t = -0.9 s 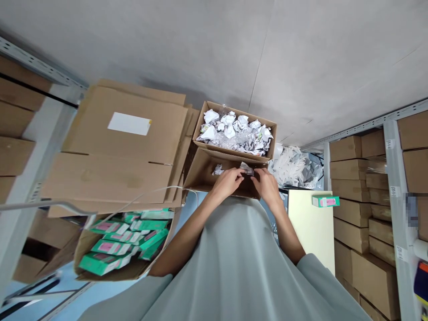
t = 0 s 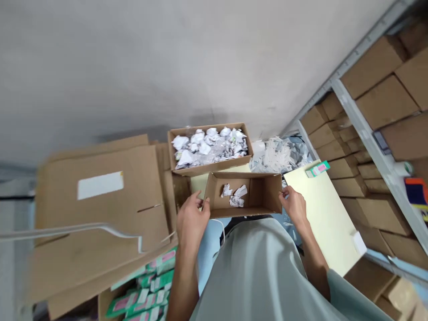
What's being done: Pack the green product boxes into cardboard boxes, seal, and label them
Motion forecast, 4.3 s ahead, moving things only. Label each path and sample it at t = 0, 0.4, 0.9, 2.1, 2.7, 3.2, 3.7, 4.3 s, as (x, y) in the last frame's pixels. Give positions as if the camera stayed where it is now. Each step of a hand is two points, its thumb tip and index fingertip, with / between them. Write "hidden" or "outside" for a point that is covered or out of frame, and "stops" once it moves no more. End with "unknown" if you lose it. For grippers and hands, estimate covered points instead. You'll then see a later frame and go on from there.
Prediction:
small brown cardboard shipping box: (243, 194) (299, 206) (347, 226) (332, 206) (335, 203) stops
green and pink product box: (318, 169) (318, 169) (318, 169) (318, 169) (321, 164) (330, 165) (341, 167) (345, 210)
crumpled white paper scrap: (240, 192) (282, 202) (327, 220) (329, 206) (328, 203) (328, 203) (328, 203) hidden
left hand: (206, 199)/(200, 191) (274, 193)/(271, 184) (340, 207)/(335, 200) (338, 183)/(337, 180) (331, 170)/(329, 161) unknown
right hand: (282, 194)/(281, 194) (332, 227)/(331, 229) (381, 259)/(376, 260) (368, 232)/(363, 231) (369, 182)/(369, 182) (353, 162)/(353, 161) (379, 175)/(385, 168) (360, 225)/(364, 216)

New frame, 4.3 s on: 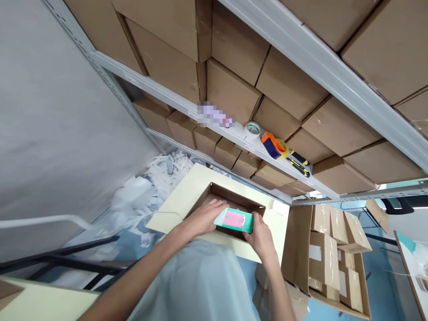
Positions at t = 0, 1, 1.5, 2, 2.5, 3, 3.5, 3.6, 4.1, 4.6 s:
small brown cardboard shipping box: (231, 207) (231, 207) (229, 216) (229, 224) (229, 221) (193, 251) outside outside outside outside
green and pink product box: (235, 219) (226, 214) (220, 215) (217, 217) (218, 221) (183, 273) outside outside hidden hidden
left hand: (209, 222)/(229, 209) (216, 217)/(226, 207) (200, 217)/(194, 199) (191, 231)/(198, 204) (188, 224)/(191, 215) (124, 318)/(136, 306) outside unknown
right hand: (248, 232)/(250, 215) (238, 222)/(241, 213) (253, 234)/(256, 236) (246, 250)/(251, 241) (250, 246)/(248, 244) (234, 250)/(232, 248) outside/(108, 303) outside outside unknown

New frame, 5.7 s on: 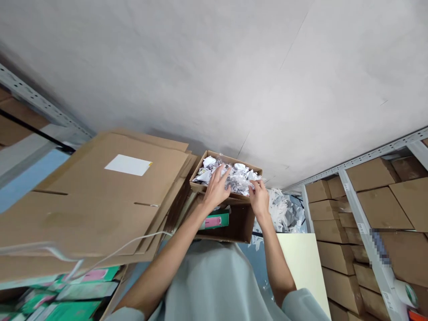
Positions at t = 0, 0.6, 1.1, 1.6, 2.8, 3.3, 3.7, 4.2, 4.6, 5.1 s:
small brown cardboard shipping box: (224, 220) (224, 220) (224, 220) (224, 220) (222, 218) (224, 225) (263, 267) (298, 312) (319, 317) (325, 314)
green and pink product box: (214, 220) (214, 220) (214, 220) (214, 220) (214, 221) (215, 229) (254, 257) (301, 312) outside (334, 314)
crumpled clear plastic wrap: (238, 181) (224, 218) (213, 222) (210, 226) (208, 222) (210, 230) (248, 257) (291, 304) (319, 312) (322, 305)
small clear plastic wad: hidden hidden hidden (225, 184) (238, 216) (243, 224) (278, 273) outside outside outside
left hand: (229, 184)/(230, 167) (220, 220)/(230, 211) (202, 217)/(212, 204) (213, 195)/(219, 187) (193, 216)/(192, 203) (188, 223)/(191, 215) (239, 240)/(244, 233) (302, 285)/(302, 276) (334, 300)/(331, 291) (340, 291)/(339, 283)
right hand: (251, 186)/(248, 181) (228, 220)/(224, 218) (224, 200)/(221, 198) (222, 188)/(224, 184) (250, 225)/(252, 222) (260, 241)/(258, 243) (298, 317)/outside outside outside outside

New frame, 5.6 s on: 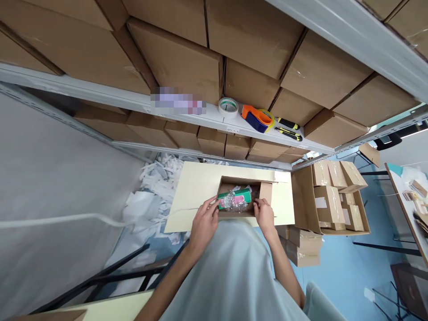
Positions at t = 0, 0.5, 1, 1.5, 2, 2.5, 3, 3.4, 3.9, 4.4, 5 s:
left hand: (215, 210)/(222, 200) (218, 214)/(227, 202) (226, 214)/(231, 202) (238, 205)/(232, 194) (234, 196)/(232, 179) (225, 193)/(226, 191) (225, 192)/(223, 191) (223, 194)/(224, 191) (222, 192)/(223, 187) (245, 136)/(257, 127) (241, 157)/(249, 147)
right hand: (256, 204)/(253, 202) (255, 201)/(260, 185) (255, 197)/(261, 180) (263, 205)/(267, 191) (271, 199)/(276, 182) (272, 196)/(269, 196) (270, 197)/(268, 196) (270, 196)/(270, 196) (270, 194)/(269, 193) (262, 129)/(262, 122) (257, 129)/(260, 123)

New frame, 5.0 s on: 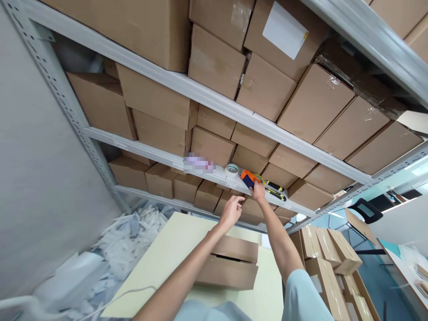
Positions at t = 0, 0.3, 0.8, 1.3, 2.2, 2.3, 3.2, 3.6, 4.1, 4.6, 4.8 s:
orange and blue tape dispenser: (251, 180) (248, 210) (244, 239) (239, 250) (244, 262) (244, 262) (248, 268) (243, 252) (236, 254) stops
left hand: (236, 209)/(244, 200) (233, 227)/(235, 221) (238, 253)/(238, 248) (228, 237)/(228, 223) (230, 252)/(234, 251) (229, 251)/(234, 252) (212, 252)/(210, 256) (204, 246)/(199, 250) (199, 251)/(194, 253) (206, 252)/(202, 253) (201, 252)/(199, 250)
right hand: (252, 188)/(255, 184) (245, 217)/(246, 216) (241, 252)/(239, 247) (235, 260)/(234, 251) (241, 282)/(243, 275) (241, 283)/(243, 276) (247, 278)/(249, 280) (241, 258)/(248, 262) (232, 259)/(240, 265) stops

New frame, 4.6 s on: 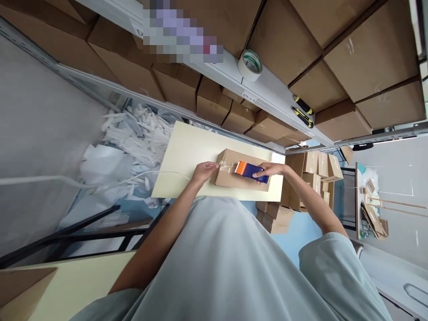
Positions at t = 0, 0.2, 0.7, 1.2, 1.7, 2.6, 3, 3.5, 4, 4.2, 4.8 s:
orange and blue tape dispenser: (252, 171) (252, 174) (252, 174) (272, 172) (299, 178) (279, 178) (286, 162) (283, 95) (276, 91) (280, 91) (280, 95)
white tape roll: (250, 65) (250, 65) (250, 65) (250, 65) (250, 65) (250, 65) (250, 65) (250, 65) (250, 65) (250, 65) (240, 106)
left hand: (222, 166)/(216, 164) (217, 165)/(214, 162) (227, 164)/(224, 162) (226, 164)/(222, 161) (230, 158)/(223, 159) (227, 164)/(222, 161) (266, 162)/(267, 155) (281, 121)/(287, 102) (258, 123)/(259, 107) (252, 108)/(253, 89) (238, 114)/(242, 115)
right hand: (253, 180)/(258, 181) (253, 180)/(257, 182) (254, 183)/(259, 184) (277, 180)/(278, 180) (307, 183)/(307, 184) (279, 183)/(278, 182) (288, 168)/(289, 165) (286, 108)/(286, 104) (276, 101)/(280, 95) (273, 92)/(275, 81) (247, 118)/(240, 117)

